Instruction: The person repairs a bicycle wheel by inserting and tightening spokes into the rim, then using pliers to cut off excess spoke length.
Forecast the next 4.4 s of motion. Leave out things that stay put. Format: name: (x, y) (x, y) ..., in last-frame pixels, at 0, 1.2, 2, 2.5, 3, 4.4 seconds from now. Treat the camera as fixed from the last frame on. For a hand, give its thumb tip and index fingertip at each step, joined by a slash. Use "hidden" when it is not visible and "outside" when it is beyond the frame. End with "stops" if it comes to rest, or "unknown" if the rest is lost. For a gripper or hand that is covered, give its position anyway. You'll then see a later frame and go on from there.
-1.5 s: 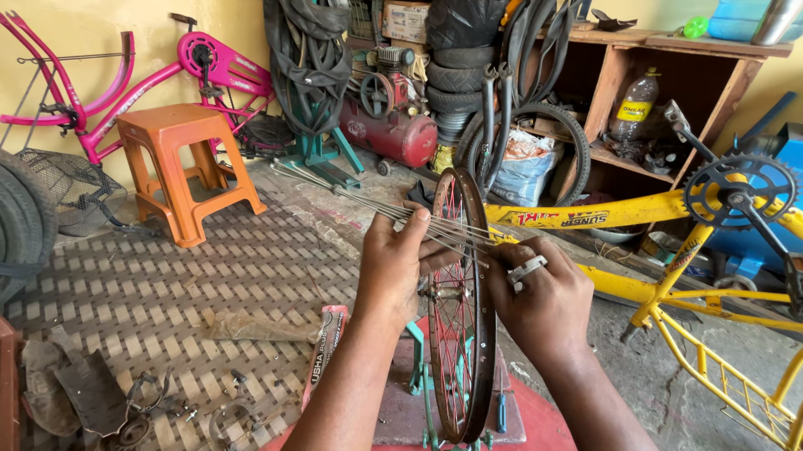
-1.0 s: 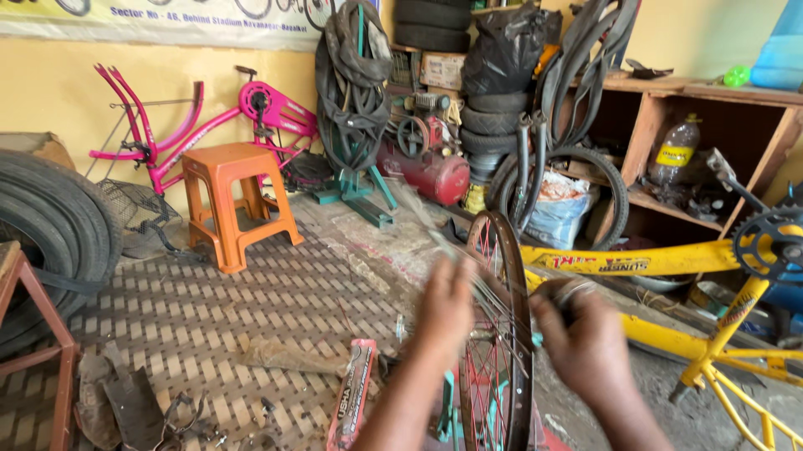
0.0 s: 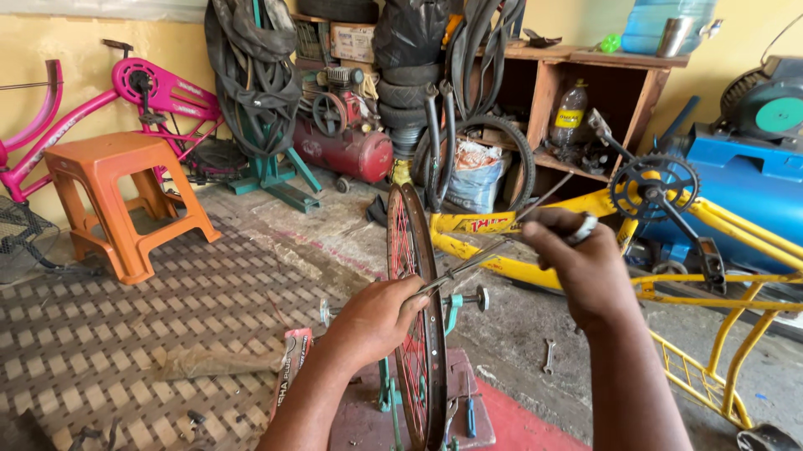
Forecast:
rusty bicycle wheel with red spokes: (415, 319) (381, 308) (366, 299) (366, 299) (367, 296) (379, 299)
teal wheel truing stand: (395, 382) (395, 406) stops
bundle of steel spokes: (439, 282) (304, 377) (218, 256) (254, 306) (296, 301) (342, 312)
round silver spoke wrench: (582, 231) (566, 283) hidden hidden hidden hidden
single steel spoke: (533, 207) (509, 273) (374, 284) (370, 298) (340, 306) (368, 307)
left hand: (425, 299)/(418, 293) (360, 279)/(349, 262) (262, 279)/(250, 297) (292, 306)/(275, 301) (297, 316)/(285, 306) (309, 316)/(298, 313)
right hand: (529, 231)/(527, 229) (536, 267)/(534, 266) (403, 284)/(399, 287) (392, 297)/(387, 300) (376, 303)/(370, 307) (374, 308)/(369, 310)

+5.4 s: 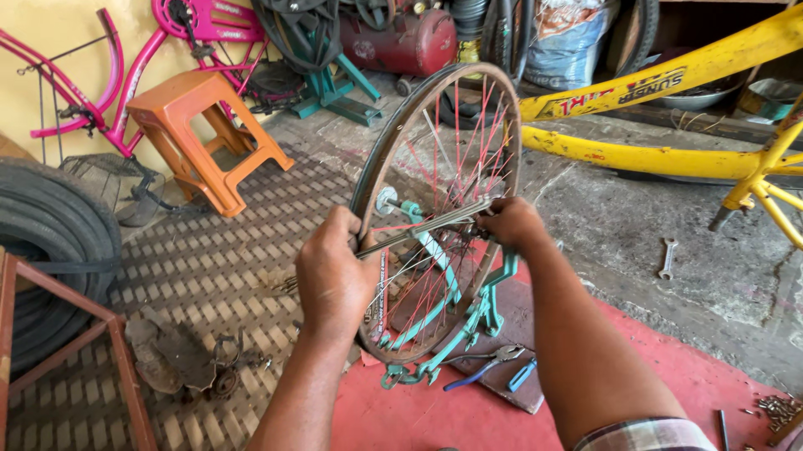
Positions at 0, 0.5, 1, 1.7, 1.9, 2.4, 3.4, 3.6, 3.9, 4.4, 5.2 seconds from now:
rusty bicycle wheel with red spokes: (438, 213) (437, 214) (413, 234) hidden hidden hidden hidden hidden hidden hidden hidden
bundle of steel spokes: (408, 232) (395, 236) (211, 188) outside outside outside outside stops
round silver spoke wrench: hidden hidden hidden (106, 234) (113, 299) (172, 272) (143, 291) (138, 292) (129, 299) stops
single steel spoke: hidden hidden (545, 111) (352, 234) (292, 272) (133, 374) (109, 382) (106, 383) (101, 391) (104, 398) (109, 398)
left hand: (374, 235)/(357, 235) (374, 231)/(358, 235) (269, 215)/(283, 211) outside outside outside outside outside outside outside outside
right hand: (479, 221)/(489, 213) (492, 219)/(498, 216) (605, 86)/(609, 95) (80, 270)/(79, 260) (77, 333)/(83, 323) (140, 308)/(144, 300) (113, 328)/(119, 316) (109, 330)/(115, 318) (102, 337)/(109, 329) (100, 342)/(108, 333) (107, 343)/(114, 335)

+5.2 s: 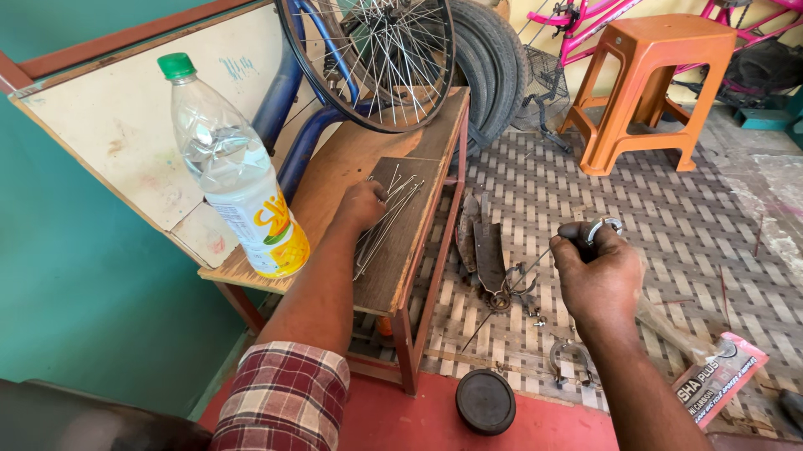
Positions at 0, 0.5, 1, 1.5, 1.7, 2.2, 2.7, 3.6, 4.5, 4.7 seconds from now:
round silver spoke wrench: (602, 227) (600, 228) (598, 230) (597, 227) (598, 228) (599, 230) (599, 231) (578, 227) (585, 229) (586, 229)
left hand: (380, 208)/(383, 200) (368, 207)/(378, 191) (374, 211)/(381, 205) (372, 215)/(375, 209) (379, 219)/(370, 207) (387, 218)/(384, 209) (382, 209)/(366, 205) (389, 222)/(383, 215) (379, 185)/(377, 186) (375, 185)/(371, 182)
right hand: (558, 241)/(563, 237) (556, 242)/(560, 239) (555, 244)/(559, 242) (554, 244)/(558, 241) (555, 244)/(560, 240) (556, 245)/(560, 241) (556, 246)/(561, 242) (538, 242)/(542, 233) (543, 242)/(549, 237) (544, 243)/(549, 239)

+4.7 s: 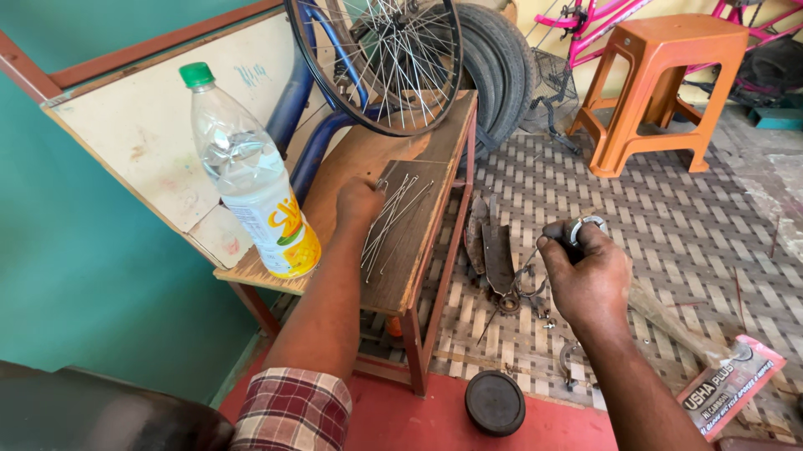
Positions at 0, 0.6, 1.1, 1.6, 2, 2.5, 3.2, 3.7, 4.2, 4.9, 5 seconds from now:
round silver spoke wrench: (586, 227) (585, 227) (585, 227) (587, 228) (601, 223) outside outside outside hidden hidden hidden
single steel spoke: (514, 278) (514, 279) (515, 279) (515, 279) (531, 261) hidden hidden hidden hidden hidden hidden
small bunch of steel spokes: hidden hidden hidden (373, 212) (432, 191) (742, 218) outside outside hidden hidden hidden
left hand: (381, 187)/(377, 185) (379, 223)/(373, 215) (382, 225)/(370, 216) (375, 212)/(362, 213) (440, 182)/(449, 184) (740, 235)/(773, 245) outside outside outside outside outside
right hand: (545, 241)/(550, 237) (545, 241)/(550, 238) (545, 241)/(550, 237) (545, 241)/(550, 237) (556, 233)/(561, 230) outside outside outside unknown

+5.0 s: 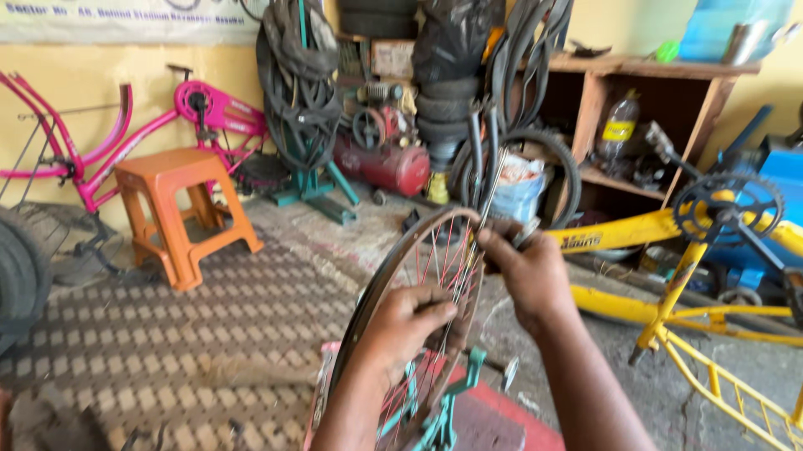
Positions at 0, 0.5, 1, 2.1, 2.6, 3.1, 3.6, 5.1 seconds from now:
round silver spoke wrench: (526, 232) (522, 238) (554, 246) (503, 268) (533, 280) (596, 242) (575, 256) (426, 375)
small bunch of steel spokes: (470, 251) (462, 251) (424, 255) (482, 238) (502, 239) (541, 228) (546, 220) (369, 362)
left hand: (453, 310)/(460, 313) (443, 305)/(450, 308) (422, 293)/(432, 296) (439, 291)/(441, 295) (453, 299)/(466, 304) (439, 270)/(446, 274) (450, 288)/(450, 300) (314, 401)/(309, 402)
right hand: (482, 234)/(476, 233) (475, 236)/(471, 234) (521, 238)/(518, 237) (472, 259)/(470, 241) (504, 251)/(497, 245) (548, 222)/(549, 213) (528, 238)/(524, 234) (392, 363)/(395, 366)

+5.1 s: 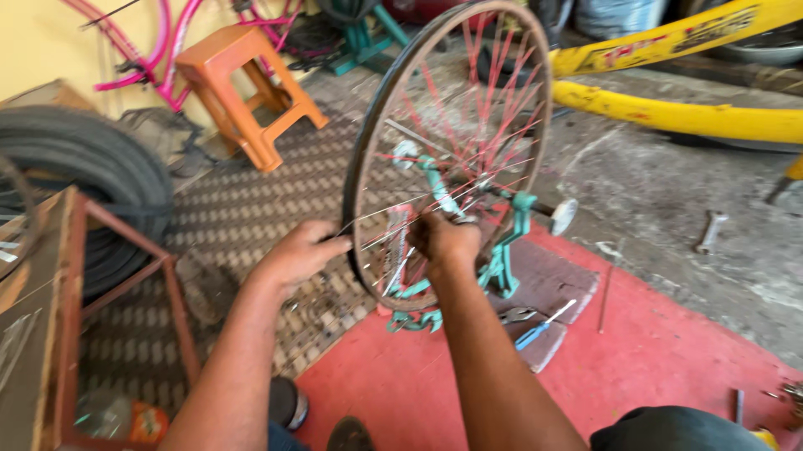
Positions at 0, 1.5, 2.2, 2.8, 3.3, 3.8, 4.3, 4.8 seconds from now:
round silver spoke wrench: (463, 220) (446, 133) (475, 158) (475, 150) (480, 150) (463, 160) hidden hidden
small bunch of steel spokes: (401, 210) (374, 147) (421, 109) (432, 88) (440, 104) (301, 99) (342, 154) (328, 152)
single steel spoke: hidden hidden hidden hidden hidden (404, 174) (439, 194) (414, 196)
left hand: (349, 246)/(349, 249) (334, 202)/(346, 183) (394, 189)/(394, 175) (420, 191)/(405, 178) (399, 184)/(405, 181) (297, 168)/(299, 169) (343, 217)/(343, 217) (330, 215)/(329, 224)
right hand: (426, 211)/(430, 214) (407, 124)/(402, 110) (434, 143)/(428, 149) (427, 145)/(431, 142) (427, 149)/(435, 153) (409, 185)/(415, 187) (444, 189)/(443, 194) (417, 187)/(411, 193)

